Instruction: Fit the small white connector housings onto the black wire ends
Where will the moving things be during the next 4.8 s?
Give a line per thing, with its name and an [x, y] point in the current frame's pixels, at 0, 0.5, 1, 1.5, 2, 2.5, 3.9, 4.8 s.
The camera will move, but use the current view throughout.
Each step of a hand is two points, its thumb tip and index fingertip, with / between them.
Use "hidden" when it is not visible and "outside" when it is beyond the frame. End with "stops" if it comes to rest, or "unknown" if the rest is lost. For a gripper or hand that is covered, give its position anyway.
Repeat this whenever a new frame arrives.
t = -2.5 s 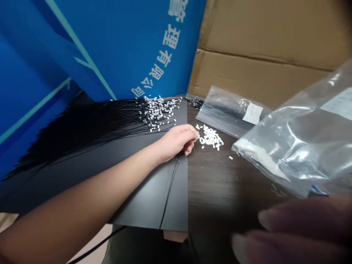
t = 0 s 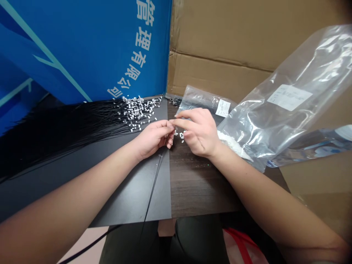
thin black wire: [158, 167] [158, 167] [157, 166] [159, 167] [160, 168] [161, 166] [162, 167] [194, 116]
small white connector housing: hidden hidden hidden [174, 124] [174, 125] hidden hidden [215, 100]
left hand: [179, 129]/[173, 132] [181, 130]/[172, 133] [182, 127]/[171, 132] [178, 124]/[172, 129] [180, 126]/[173, 130] [184, 128]/[174, 129] [177, 132]/[174, 136] [178, 138]/[176, 138]
right hand: [182, 133]/[171, 127] [172, 132]/[169, 124] [173, 129]/[171, 129] [176, 124]/[173, 123] [176, 125]/[173, 127] [176, 124]/[177, 127] [170, 130]/[179, 136] [206, 97]/[208, 110]

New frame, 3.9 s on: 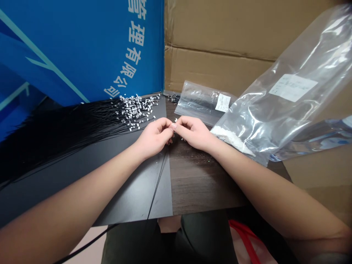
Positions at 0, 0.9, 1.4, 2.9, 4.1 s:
thin black wire: [162, 166] [193, 112] [189, 97] hidden hidden
small white connector housing: hidden [214, 94] [199, 70] hidden hidden
left hand: [176, 130]/[173, 133] [177, 135]/[175, 136] [149, 115]/[147, 119] [225, 200]/[218, 202] [227, 198]/[218, 197]
right hand: [168, 128]/[178, 133] [204, 92]/[207, 105] [212, 85]/[207, 102] [167, 101]/[171, 102] [281, 10]/[266, 31]

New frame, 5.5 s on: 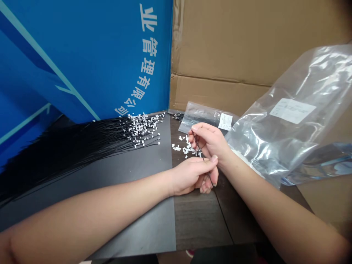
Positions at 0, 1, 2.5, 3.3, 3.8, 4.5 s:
thin black wire: [212, 183] [209, 189] [214, 192] [194, 191] [203, 210] [199, 192]
left hand: [223, 156]/[214, 183] [224, 159]/[210, 185] [220, 152]/[211, 179] [194, 153]/[186, 174] [216, 191]/[204, 209] [175, 144]/[169, 146]
right hand: [190, 126]/[190, 133] [187, 140]/[186, 140] [192, 138]/[190, 141] [179, 148]/[178, 152] [174, 146]/[172, 148] [194, 124]/[194, 132]

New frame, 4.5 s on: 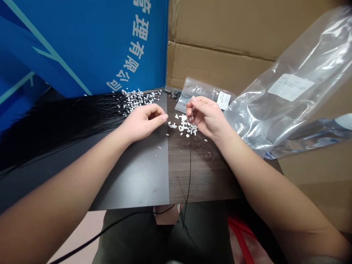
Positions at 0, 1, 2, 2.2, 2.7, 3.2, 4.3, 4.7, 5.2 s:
thin black wire: [190, 161] [188, 168] [202, 160] [202, 160] [202, 160] [203, 160] [202, 158] stops
left hand: [170, 119]/[164, 122] [169, 131]/[165, 134] [175, 124]/[171, 118] [175, 122]/[169, 115] [172, 118]/[164, 111] [175, 120]/[168, 114] [175, 116]/[168, 121] stops
right hand: [189, 97]/[189, 107] [175, 113]/[177, 120] [170, 120]/[168, 121] [169, 120]/[167, 123] [171, 121]/[165, 119] [171, 121]/[165, 119] [172, 119]/[168, 119] stops

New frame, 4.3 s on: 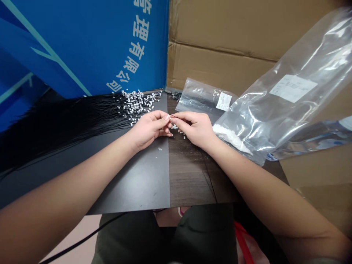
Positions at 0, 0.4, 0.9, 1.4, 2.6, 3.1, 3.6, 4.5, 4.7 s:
thin black wire: [203, 160] [201, 158] [201, 158] [202, 158] [199, 161] [199, 164] stops
right hand: [172, 121]/[168, 121] [172, 120]/[170, 122] [172, 120]/[169, 121] [172, 121]/[167, 121] [177, 112]/[170, 119] [177, 112]/[178, 119] [172, 118]/[172, 125] stops

